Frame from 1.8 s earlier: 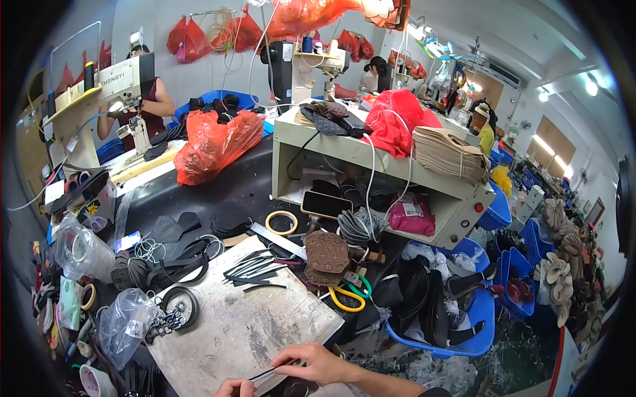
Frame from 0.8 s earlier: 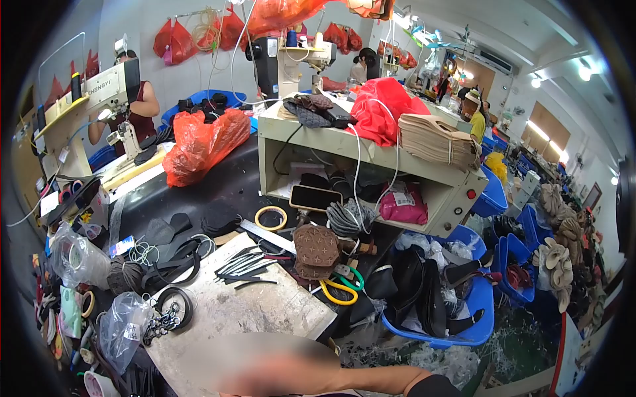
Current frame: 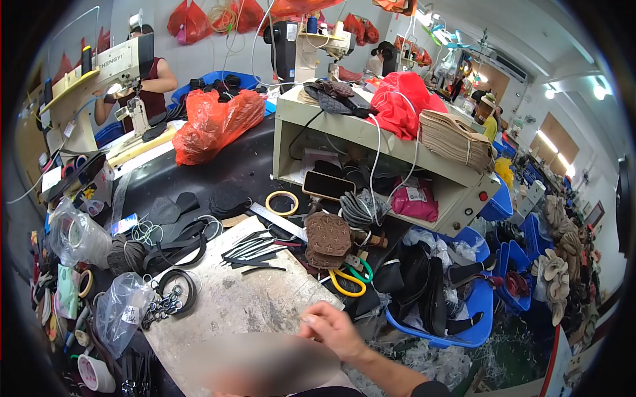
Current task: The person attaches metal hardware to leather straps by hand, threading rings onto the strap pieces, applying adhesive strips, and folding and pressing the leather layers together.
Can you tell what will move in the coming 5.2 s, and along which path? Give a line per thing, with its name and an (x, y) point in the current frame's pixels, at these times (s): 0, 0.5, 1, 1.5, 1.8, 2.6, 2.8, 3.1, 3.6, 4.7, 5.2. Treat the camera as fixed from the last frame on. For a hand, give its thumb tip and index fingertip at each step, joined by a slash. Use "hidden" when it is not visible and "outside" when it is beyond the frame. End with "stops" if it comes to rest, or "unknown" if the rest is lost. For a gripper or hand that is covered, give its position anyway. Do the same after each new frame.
narrow black leather strip: hidden (239, 368) (226, 373) (227, 374) (232, 373) (235, 376) (231, 355) (233, 318) (213, 351) hidden (203, 387)
metal double-ring connector: hidden (241, 375) (225, 374) (227, 380) (228, 380) (232, 388) (222, 381) (270, 327) hidden hidden hidden
wide black leather strap: hidden hidden hidden hidden hidden hidden hidden (304, 275) (239, 302) (225, 372) (220, 375)
left hand: (236, 372)/(243, 374) (235, 376)/(243, 372) (231, 378)/(214, 365) (234, 379)/(218, 366) (235, 381)/(222, 368) (238, 385)/(221, 365) (224, 378)/(209, 363) (194, 308)/(187, 300) (206, 348)/(205, 340) outside/(205, 386) outside/(200, 396)
right hand: (308, 317)/(301, 319) (258, 368)/(242, 356) (239, 373)/(230, 368) (236, 373)/(227, 367) (238, 373)/(230, 365) (242, 371)/(232, 362) (247, 365)/(239, 341) (286, 305)/(280, 309) (223, 344)/(217, 341) (259, 383)/(262, 384) (204, 381)/(214, 383)

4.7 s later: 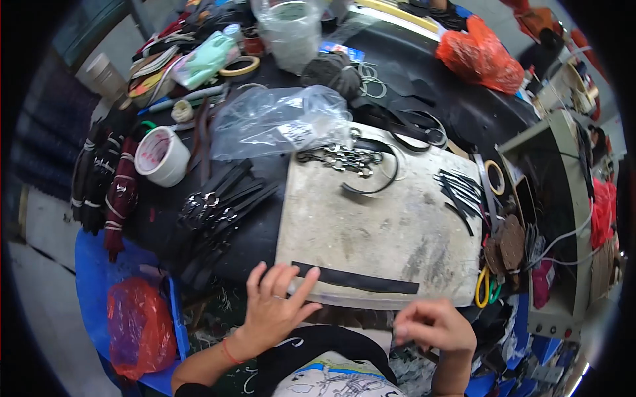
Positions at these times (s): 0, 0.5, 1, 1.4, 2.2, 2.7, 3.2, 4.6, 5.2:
narrow black leather strip: hidden (307, 272) (306, 272) (319, 277) (312, 273) (314, 273) (322, 274) (318, 274) hidden
wide black leather strap: (356, 281) (347, 279) (347, 279) (337, 275) (334, 275) (360, 281) (367, 281) (363, 282) (366, 289)
left hand: (314, 307)/(314, 275) (298, 303)/(293, 280) (297, 303)/(295, 280) (307, 310)/(304, 285) (313, 305)/(324, 278) (308, 303)/(327, 278) (324, 314)/(338, 280) (392, 320)/(408, 293) (350, 298)/(370, 281)
right hand: (399, 328)/(395, 327) (321, 271)/(326, 278) (317, 269)/(326, 277) (328, 288)/(353, 286) (339, 275)/(354, 281) (414, 286)/(414, 289) (414, 287)/(417, 287) (424, 287)/(424, 291) (511, 394)/outside

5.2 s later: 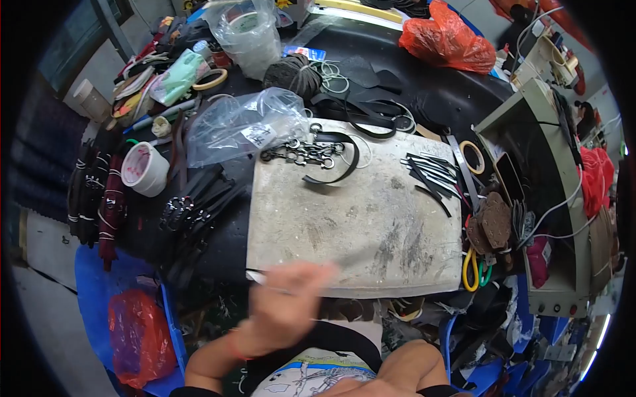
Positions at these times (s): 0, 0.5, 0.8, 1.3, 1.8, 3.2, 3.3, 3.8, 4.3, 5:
narrow black leather strip: hidden hidden hidden (353, 246) (344, 273) (396, 261) (388, 257) (349, 255) (341, 273) (321, 284)
metal double-ring connector: hidden hidden hidden hidden hidden (323, 250) (336, 261) (335, 265) (321, 283) (349, 281)
left hand: (310, 282)/(326, 264) (180, 202)/(174, 185) (196, 203)/(187, 180) (347, 257)/(350, 253) (340, 277)/(335, 278) (320, 234)/(332, 234) (341, 256)/(346, 246) (343, 269)/(346, 245) (339, 281)/(337, 252) (315, 293)/(316, 271)
right hand: (483, 385)/outside (339, 331)/(311, 306) (419, 169)/(422, 166) (369, 258)/(366, 247) (355, 283)/(355, 275) (400, 270)/(407, 245) (396, 269)/(400, 256) (354, 265)/(356, 255) (358, 274)/(355, 266) (366, 285)/(367, 277)

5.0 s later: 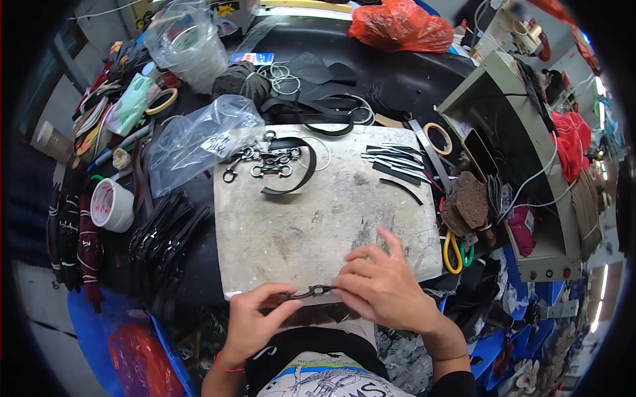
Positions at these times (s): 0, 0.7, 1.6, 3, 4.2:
metal double-ring connector: (324, 289) (288, 295) hidden (287, 294) (289, 308)
narrow black leather strip: (403, 188) hidden (316, 291) (303, 283) (318, 291)
left hand: (293, 305)/(291, 283) (295, 297)/(294, 282) (313, 297)/(312, 295) (298, 296)/(292, 273) (303, 306)/(296, 275)
right hand: (342, 291)/(341, 283) (381, 214)/(381, 210) (325, 299)/(329, 294) (305, 290)/(305, 283) (321, 287)/(321, 279)

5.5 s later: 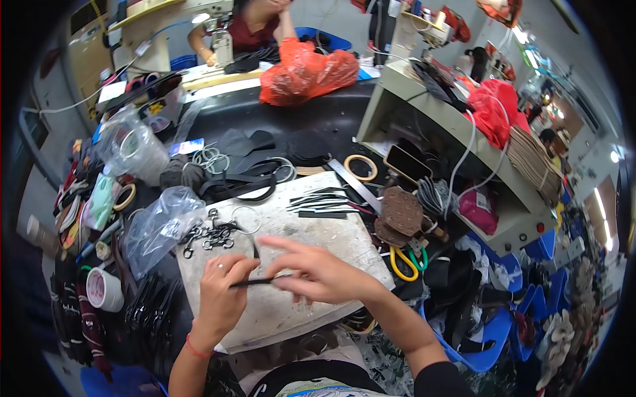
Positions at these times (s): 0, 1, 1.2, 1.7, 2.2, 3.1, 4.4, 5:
wide black leather strap: (255, 250) (271, 312) (271, 312) (277, 309) (244, 319) (259, 313) (270, 311) (277, 308)
metal double-ring connector: (282, 279) hidden hidden hidden hidden hidden (271, 311) (272, 311)
narrow black leather strip: (252, 283) (298, 291) (295, 289) (325, 279) (236, 323) (231, 324) (241, 322) (240, 322)
left hand: (244, 272)/(254, 263) (299, 343)/(286, 307) (267, 353)/(246, 317) (270, 353)/(243, 320) (244, 350)/(228, 334) (256, 349)/(232, 324) (316, 339)/(306, 307) (325, 328)/(312, 298)
right hand: (280, 283)/(271, 279) (315, 297)/(314, 298) (312, 297)/(313, 300) (342, 286)/(342, 286) (245, 318)/(254, 320) (236, 319)/(254, 316) (307, 294)/(318, 292) (326, 288)/(330, 292)

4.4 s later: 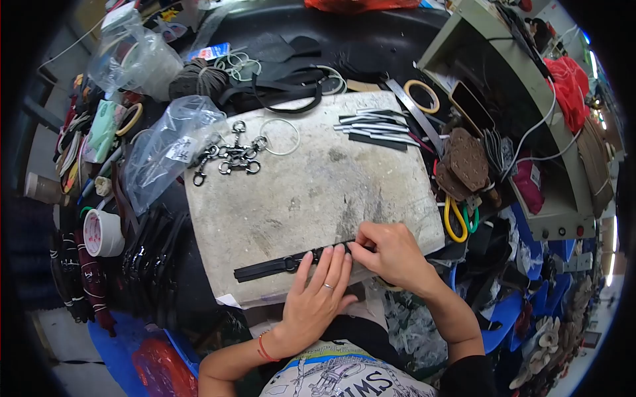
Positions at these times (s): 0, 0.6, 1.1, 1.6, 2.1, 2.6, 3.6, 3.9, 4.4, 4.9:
wide black leather strap: (300, 261) (308, 257) (308, 258) (119, 250) hidden hidden hidden hidden hidden hidden
narrow black leather strip: (378, 142) (378, 142) (378, 142) (364, 138) (331, 194) (285, 272) (220, 255) (285, 228) (326, 247) (305, 256)
metal double-ring connector: (202, 172) (202, 172) (202, 172) (202, 172) (202, 172) (202, 172) (202, 172) (202, 172) (212, 190) (280, 256)
left hand: (349, 299)/(346, 260) (363, 287)/(356, 249) (325, 273)/(327, 246) (130, 282)/(120, 269) (144, 269)/(130, 248) (272, 269)/(280, 272) (192, 268)/(202, 270) (258, 243)/(259, 241) (214, 205)/(205, 175) (286, 260)/(280, 238)
right hand: (350, 244)/(363, 241) (373, 239)/(377, 243) (417, 216)/(420, 221) (362, 145)/(360, 135) (435, 154)/(437, 151) (306, 294)/(298, 279) (368, 326)/(357, 307) (299, 251)/(292, 230) (343, 263)/(327, 241) (319, 269)/(316, 262)

